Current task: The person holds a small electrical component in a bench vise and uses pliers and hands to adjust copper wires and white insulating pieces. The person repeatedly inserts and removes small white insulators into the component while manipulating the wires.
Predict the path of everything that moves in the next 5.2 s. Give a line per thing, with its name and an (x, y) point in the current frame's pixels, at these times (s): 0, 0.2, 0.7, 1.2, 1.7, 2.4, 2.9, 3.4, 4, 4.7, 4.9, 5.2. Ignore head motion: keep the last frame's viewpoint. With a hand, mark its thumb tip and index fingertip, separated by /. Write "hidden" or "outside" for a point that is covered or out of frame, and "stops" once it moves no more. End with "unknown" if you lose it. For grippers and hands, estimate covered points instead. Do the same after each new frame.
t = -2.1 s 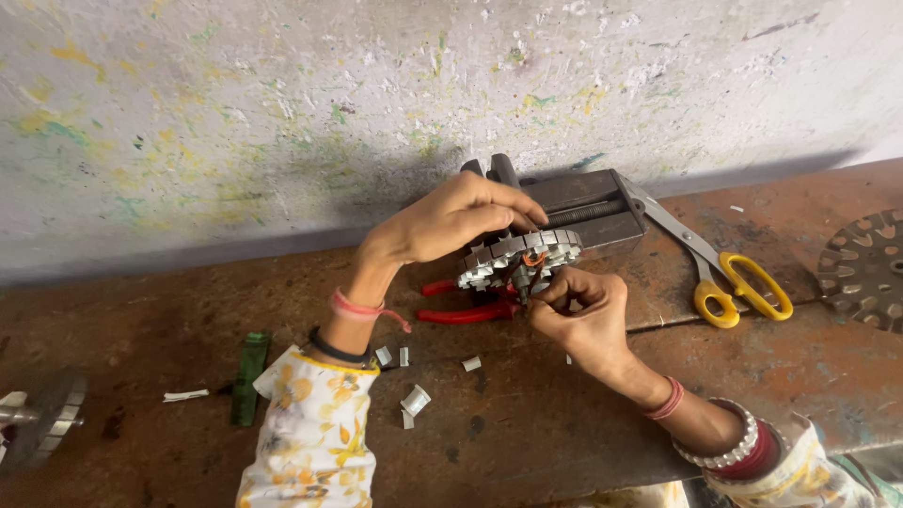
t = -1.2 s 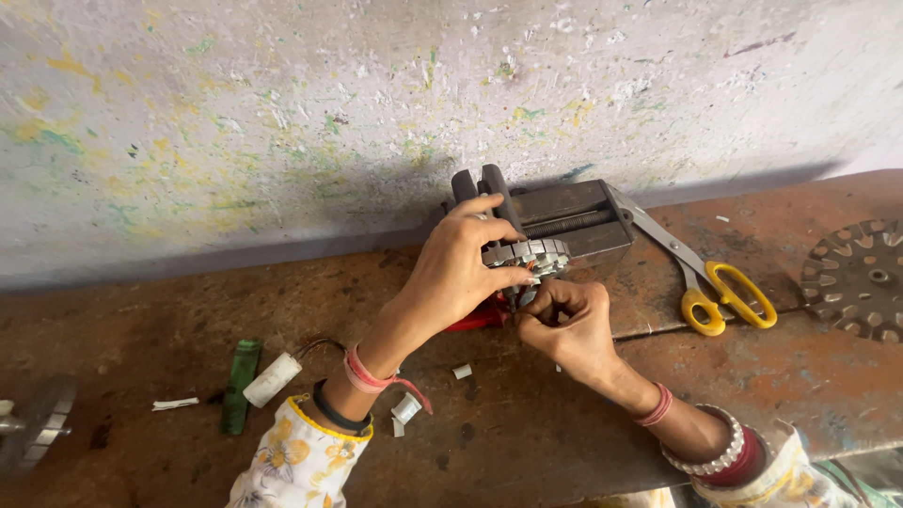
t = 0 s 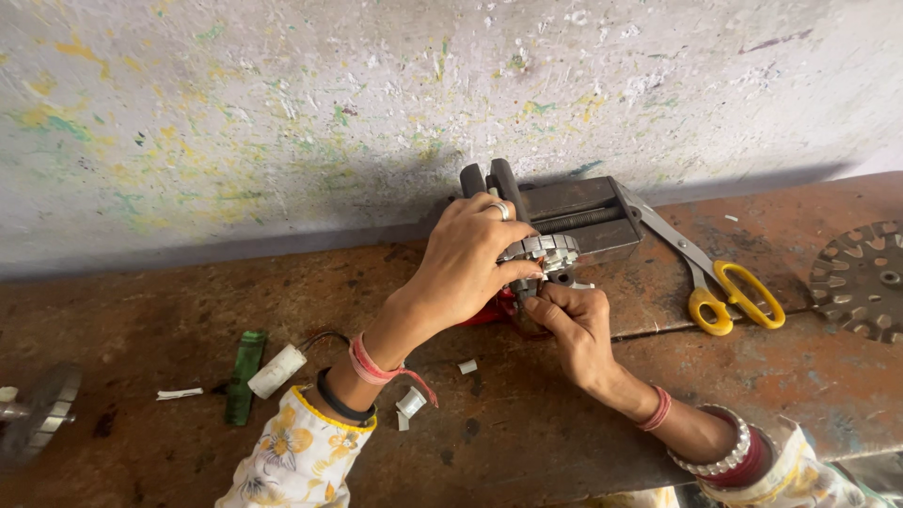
left hand: (536, 274)/(527, 235) (538, 275)/(531, 235) (537, 270)/(545, 203) (532, 271)/(557, 198) (530, 275)/(552, 189) (535, 268)/(548, 209) (539, 263)/(546, 214) (535, 266)/(538, 227) (533, 271)/(523, 239) (536, 267)/(524, 236) (541, 243)/(561, 232) (529, 284)/(517, 282)
right hand: (535, 301)/(548, 332) (536, 298)/(554, 329) (536, 301)/(551, 322) (549, 287)/(556, 270) (543, 282)/(545, 256) (546, 282)/(560, 267) (544, 283)/(541, 292) (534, 292)/(539, 305) (540, 290)/(548, 296) (536, 294)/(553, 320) (535, 296)/(551, 326) (526, 308)/(535, 325)

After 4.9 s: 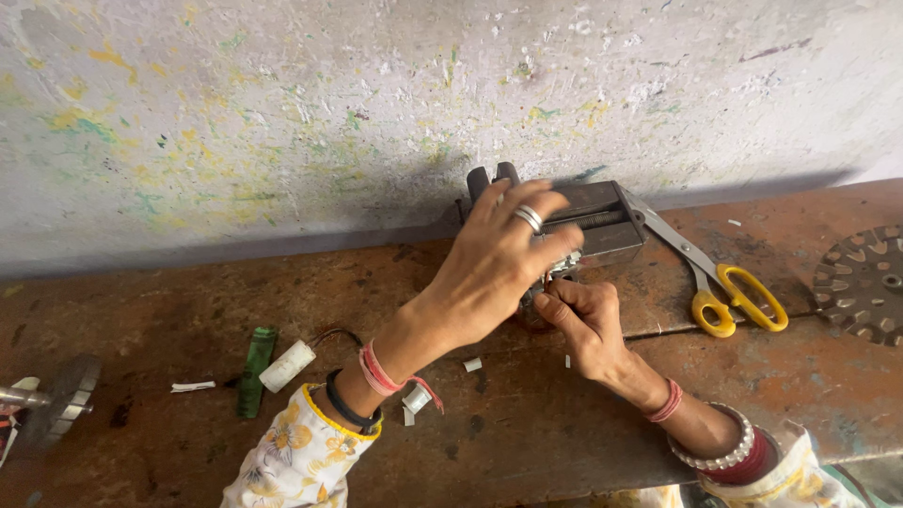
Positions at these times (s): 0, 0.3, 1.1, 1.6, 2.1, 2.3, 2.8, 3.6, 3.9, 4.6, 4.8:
copper wire coil: (545, 285) (542, 280) (534, 266) (535, 268) (533, 265) (533, 264) (533, 263) (537, 270) (538, 278) (562, 275) (571, 267)
left hand: (549, 242)/(569, 231) (536, 282)/(524, 281) (529, 293)/(525, 286) (531, 292)/(525, 283) (527, 287)/(528, 282) (526, 292)/(526, 285) (530, 295)/(526, 289) (539, 292)/(526, 284) (530, 293)/(523, 282) (533, 286)/(521, 281) (532, 282)/(517, 279)
right hand: (542, 295)/(557, 326) (532, 307)/(541, 324) (520, 319)/(541, 327) (525, 317)/(548, 329) (525, 315)/(542, 325) (525, 318)/(544, 328) (531, 317)/(547, 331) (560, 269)/(558, 270) (556, 284)/(554, 306) (553, 233)/(540, 228) (526, 228)/(519, 223)

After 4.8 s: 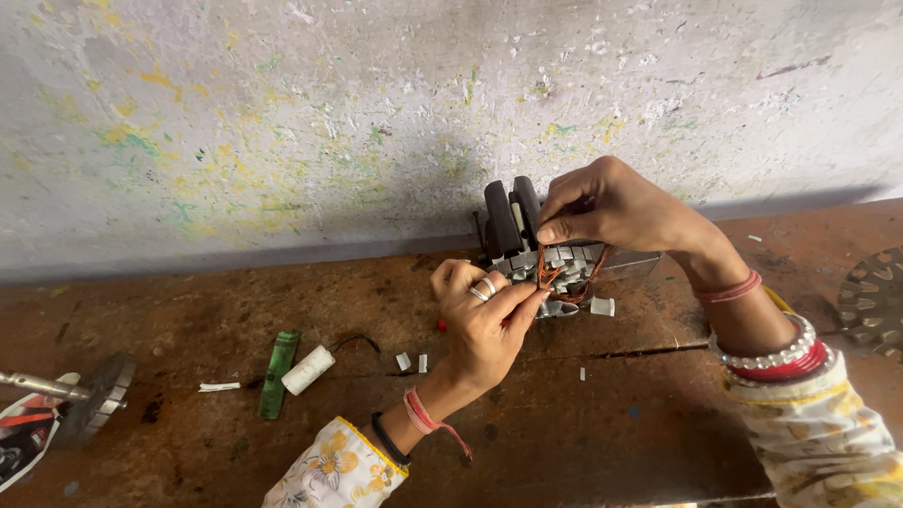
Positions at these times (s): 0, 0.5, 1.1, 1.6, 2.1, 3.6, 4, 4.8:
left hand: (548, 293)/(534, 290) (548, 292)/(533, 289) (549, 268)/(534, 285) (550, 268)/(534, 278) stops

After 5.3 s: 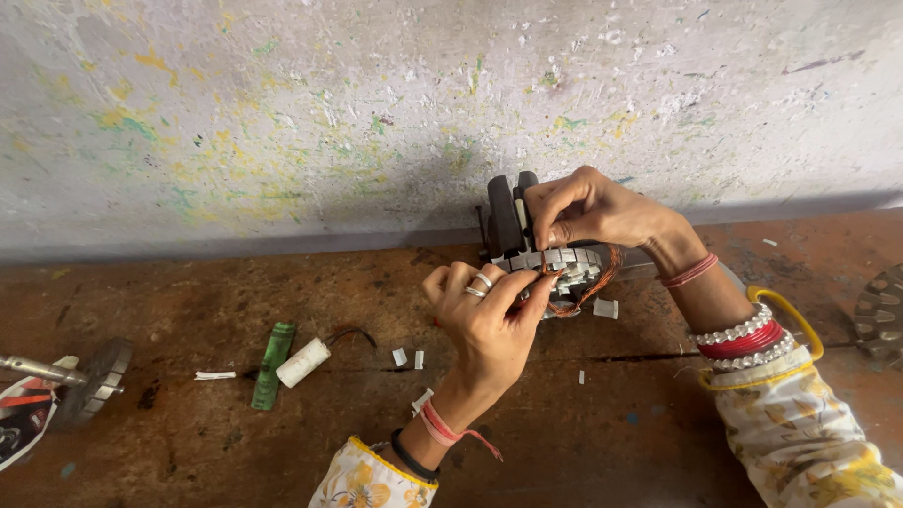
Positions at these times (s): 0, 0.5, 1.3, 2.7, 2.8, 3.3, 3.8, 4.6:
left hand: (553, 279)/(532, 280) (545, 278)/(534, 277) (548, 275)/(536, 278) (551, 286)/(542, 268) (551, 286)/(543, 272) (552, 292)/(543, 278) (552, 295)/(544, 287) (548, 300)/(548, 296)
right hand: (545, 250)/(541, 249) (540, 241)/(532, 233) (538, 244)/(531, 239) stops

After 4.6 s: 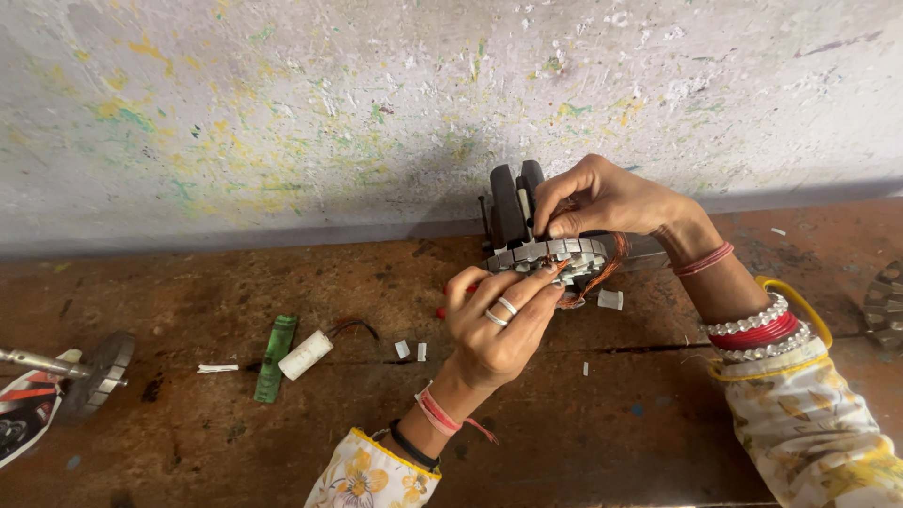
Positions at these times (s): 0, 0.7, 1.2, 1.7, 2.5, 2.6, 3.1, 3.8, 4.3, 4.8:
copper wire coil: (611, 267) (609, 267) (610, 267) (607, 272) (606, 260) (571, 246) (580, 203) (576, 200) (574, 212) (595, 240)
left hand: (552, 292)/(553, 288) (551, 287)/(553, 280) (546, 272)/(534, 240) (545, 216)/(556, 217) (547, 227)/(544, 225) (546, 225)/(542, 222) (547, 219)/(555, 209) (546, 237)/(560, 195) (544, 238)/(551, 208) (551, 224)/(551, 212)
right hand: (551, 239)/(539, 234) (540, 228)/(525, 231) (545, 240)/(533, 236) (549, 231)/(539, 224) (593, 173)/(589, 157) (592, 233)/(593, 208) (541, 281)/(552, 267) (541, 280)/(554, 271) (538, 278)/(550, 273) (615, 236)/(617, 207)

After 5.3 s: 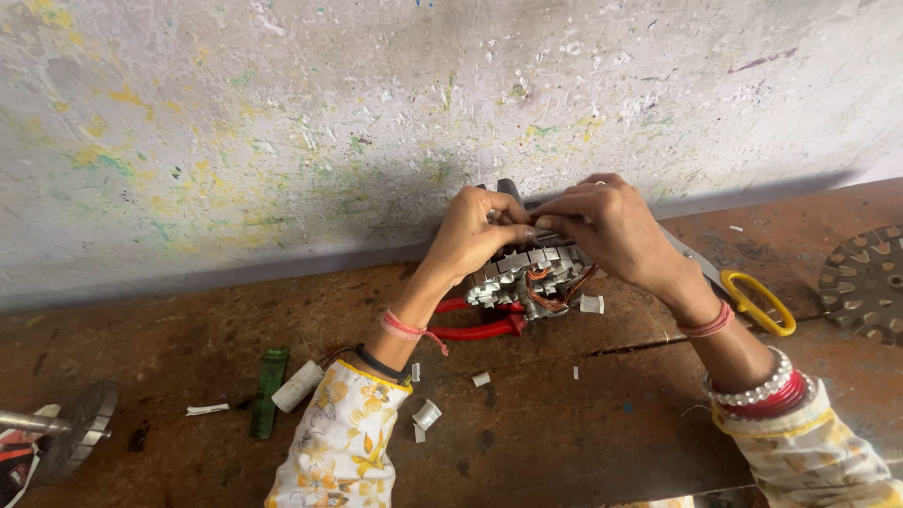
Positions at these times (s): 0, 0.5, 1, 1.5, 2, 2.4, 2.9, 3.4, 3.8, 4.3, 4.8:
copper wire coil: (573, 279) (587, 264) (575, 277) (584, 282) (561, 252) (569, 256) (565, 260) stops
left hand: (531, 233)/(531, 230) (533, 232)/(537, 220) (538, 232)/(540, 221) (542, 238)/(546, 229) (543, 240)/(552, 231) (556, 245)/(574, 237) (553, 241)/(558, 241) stops
right hand: (547, 223)/(536, 210) (577, 209)/(591, 238) (563, 229)/(552, 206) (581, 231)/(588, 255) (578, 259)/(571, 274) (576, 264)/(572, 278) (582, 268)/(580, 272) (567, 266)/(565, 277) (571, 272)/(579, 271) (569, 272)/(565, 275) (568, 263)/(573, 266)

